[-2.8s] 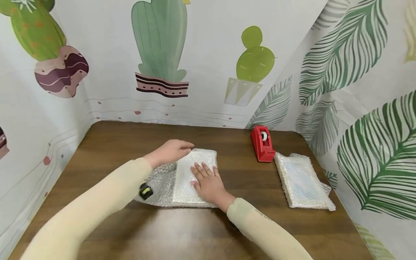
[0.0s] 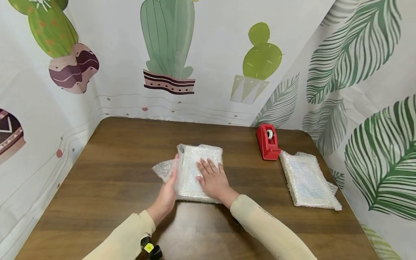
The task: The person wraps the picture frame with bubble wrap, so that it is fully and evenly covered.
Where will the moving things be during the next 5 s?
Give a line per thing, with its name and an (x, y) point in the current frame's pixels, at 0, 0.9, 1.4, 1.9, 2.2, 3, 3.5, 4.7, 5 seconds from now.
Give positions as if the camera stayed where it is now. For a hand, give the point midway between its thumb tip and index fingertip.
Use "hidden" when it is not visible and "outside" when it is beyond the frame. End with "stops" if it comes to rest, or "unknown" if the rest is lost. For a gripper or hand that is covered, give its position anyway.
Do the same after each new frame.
left hand: (176, 161) (199, 176) (204, 179) (212, 186) (209, 183) (213, 185) unknown
right hand: (197, 171) (200, 171) (203, 159) unknown

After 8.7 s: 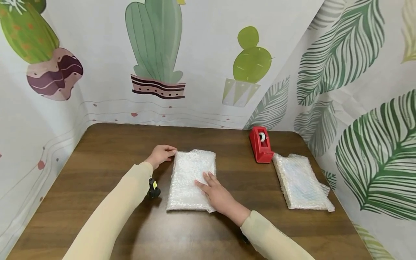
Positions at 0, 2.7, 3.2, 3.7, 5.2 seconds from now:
right hand: (200, 187) (269, 150) unknown

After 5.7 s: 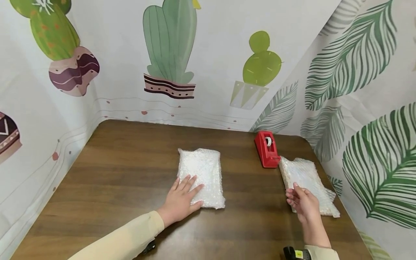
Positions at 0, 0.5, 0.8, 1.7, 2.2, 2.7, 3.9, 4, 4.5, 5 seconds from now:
strip of clear tape: (282, 170) (277, 176) (275, 175) (277, 174) (274, 171) (274, 176) (271, 177) (271, 177) (269, 178) (266, 177)
right hand: (294, 187) (279, 197) (277, 198) (284, 175) (276, 156) (275, 156) (270, 168) (270, 168) (268, 172) (267, 164)

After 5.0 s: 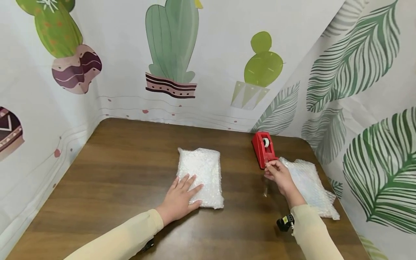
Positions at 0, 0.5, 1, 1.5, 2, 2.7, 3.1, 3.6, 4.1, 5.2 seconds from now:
strip of clear tape: (266, 178) (245, 163) (215, 165) (201, 170) (196, 174) (195, 174) (197, 174) (202, 176) (207, 175) (210, 177)
right hand: (267, 165) (242, 162) (213, 163) (199, 168) (193, 173) (192, 174) (193, 174) (204, 178) (212, 178) (219, 175)

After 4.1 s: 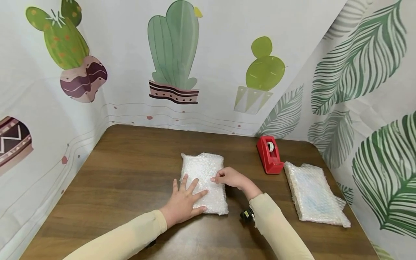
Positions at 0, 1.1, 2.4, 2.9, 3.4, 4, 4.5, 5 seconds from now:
left hand: (207, 200) (206, 198) (206, 198) (205, 197) (206, 197) (198, 188) (183, 190) (183, 190)
right hand: (216, 183) (223, 180) (225, 186) (226, 185) (225, 185) (221, 190) stops

